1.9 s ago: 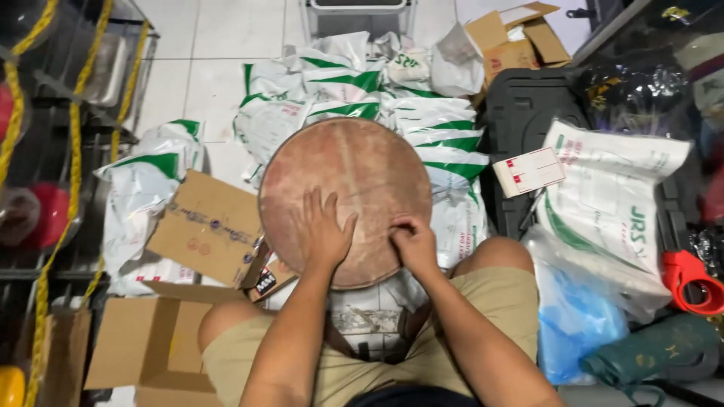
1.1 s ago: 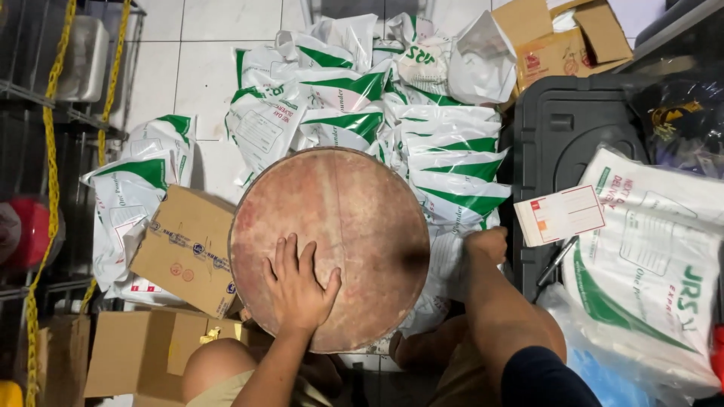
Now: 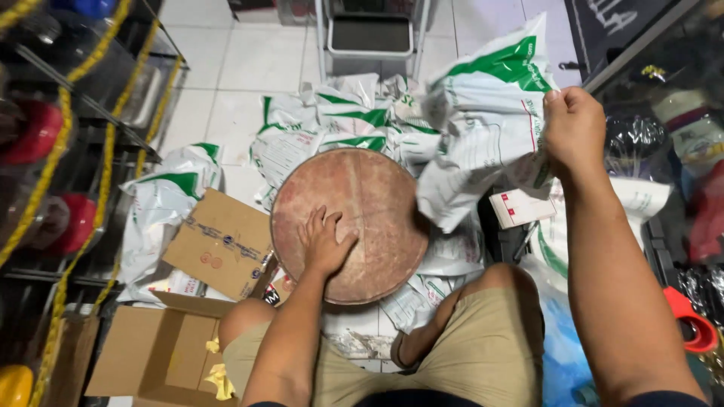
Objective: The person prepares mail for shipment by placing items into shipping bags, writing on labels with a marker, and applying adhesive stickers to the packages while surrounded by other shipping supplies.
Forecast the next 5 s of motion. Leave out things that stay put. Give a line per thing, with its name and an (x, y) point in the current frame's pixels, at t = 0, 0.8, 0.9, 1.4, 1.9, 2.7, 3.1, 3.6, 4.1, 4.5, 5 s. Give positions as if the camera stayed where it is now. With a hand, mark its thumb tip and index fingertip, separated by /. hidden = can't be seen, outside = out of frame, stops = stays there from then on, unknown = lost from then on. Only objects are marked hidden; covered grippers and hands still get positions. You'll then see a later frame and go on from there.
white and green JRS shipping bag: (486, 122) (354, 229) (355, 228) (365, 227) (379, 255) (365, 246) (364, 241) (370, 235) (362, 234) (372, 246) (346, 235)
left hand: (355, 234)/(341, 215) (372, 307)/(355, 262) (359, 285)/(351, 274) (371, 249)/(364, 260) (382, 242)/(371, 237) (420, 338)/(409, 291) (384, 276)/(385, 279) (392, 261)/(390, 265) (384, 259)/(387, 259) (421, 324)/(425, 322) (365, 327)/(372, 321)
right hand: (554, 94)/(550, 117) (388, 254)/(406, 214) (393, 248)/(409, 211) (384, 298)/(383, 297) (395, 254)/(395, 258) (400, 269)/(400, 272) (396, 281)/(396, 282) (392, 294)/(393, 295) (387, 296)/(392, 294) (372, 296)/(376, 280) (356, 303)/(350, 300)

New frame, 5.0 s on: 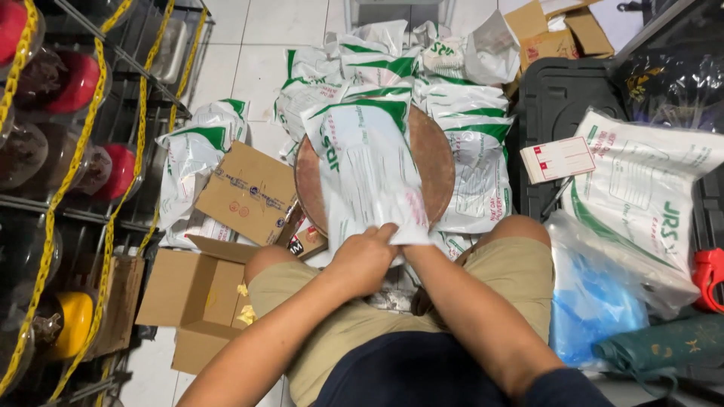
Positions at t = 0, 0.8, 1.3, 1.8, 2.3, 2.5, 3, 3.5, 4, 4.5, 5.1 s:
white and green JRS shipping bag: (368, 175) (371, 180) (367, 181) (369, 187) (367, 175) (364, 175) (364, 194) (364, 159) (346, 164) (338, 167) (337, 172)
left hand: (383, 262)/(391, 256) (335, 215)/(325, 206) (368, 230)/(350, 199) (327, 241)/(313, 229) (314, 229)/(309, 227) (305, 238)/(300, 232) (321, 219)/(297, 206) (294, 158)/(298, 136) (375, 199)/(344, 173) (372, 200)/(342, 172) (369, 201)/(341, 172)
right hand: (377, 247)/(371, 246) (422, 203)/(432, 202) (382, 234)/(389, 201) (411, 241)/(438, 221) (437, 226)/(433, 222) (430, 241)/(430, 247) (413, 213)/(433, 204) (390, 187)/(407, 174) (532, 165)/(541, 165) (564, 165)/(592, 158) (600, 157)/(601, 164)

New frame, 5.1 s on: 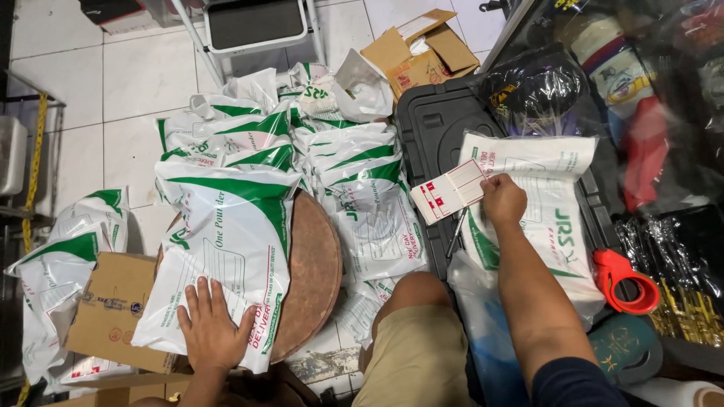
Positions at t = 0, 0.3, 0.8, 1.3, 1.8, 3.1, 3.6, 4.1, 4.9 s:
white and green JRS shipping bag: (222, 266) (224, 257) (229, 243) (224, 240) (218, 242) stops
red and white address label: (454, 189) (468, 180) (512, 153) (314, 272) (305, 290) (279, 326) (290, 301) stops
black marker pen: (456, 234) (456, 234) (456, 234) (456, 234) (459, 237) (303, 300) (300, 281) (294, 273) (298, 274)
left hand: (252, 306)/(212, 280) (253, 305)/(212, 279) (232, 302)/(207, 266) (267, 317)/(250, 283) (288, 327)/(284, 299) (265, 317)/(260, 297) (271, 320)/(261, 299) (271, 321)/(267, 303) (272, 318)/(265, 307)
right hand: (486, 181)/(489, 187) (507, 165)/(506, 165) (547, 153)/(550, 154) (343, 249)/(345, 244) (460, 224)/(460, 225) (289, 296)/(297, 293) (284, 287)/(284, 280) (285, 281)/(282, 277) (289, 282)/(285, 275)

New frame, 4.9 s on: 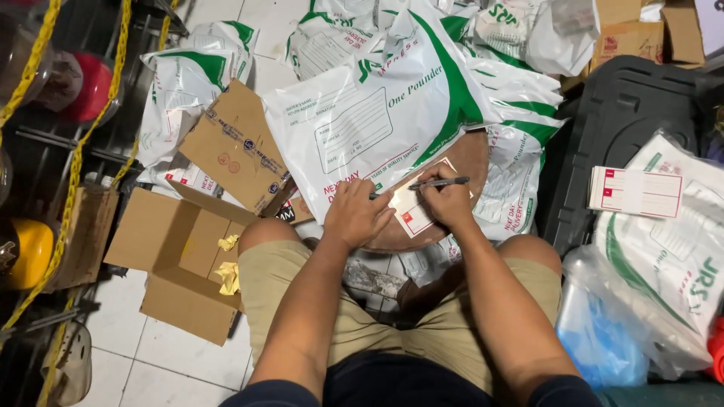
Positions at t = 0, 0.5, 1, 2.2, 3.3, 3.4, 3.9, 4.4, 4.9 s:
black marker pen: (440, 183) (429, 188) (427, 190) (438, 184) (437, 187) (437, 187) (445, 180) (439, 186) (444, 182)
right hand: (424, 187)/(421, 178) (416, 193)/(416, 186) (415, 193)/(413, 192) (426, 185)/(424, 181) (425, 188)/(423, 186) (424, 189)/(422, 187) (433, 181)/(430, 176) stops

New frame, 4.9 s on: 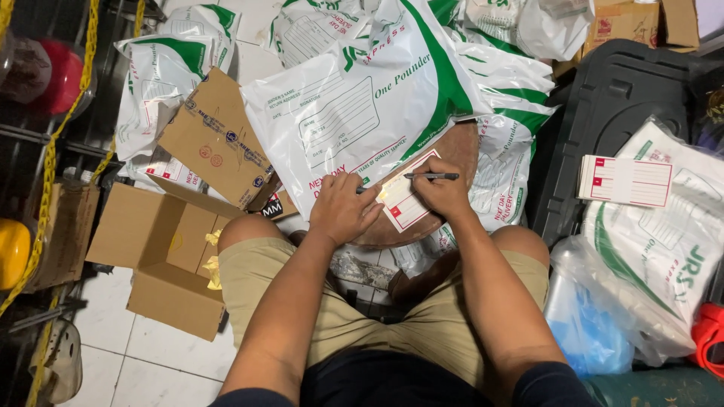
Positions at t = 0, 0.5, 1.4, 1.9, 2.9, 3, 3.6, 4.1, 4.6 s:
black marker pen: (432, 176) (436, 175) (438, 173) (445, 168) (448, 168) (449, 166) (427, 189) stops
right hand: (418, 177)/(414, 173) (421, 175)/(419, 172) (422, 173)/(420, 172) (428, 167)/(428, 165) (434, 166)/(432, 165) (435, 164)/(433, 163) (412, 190)/(410, 184) stops

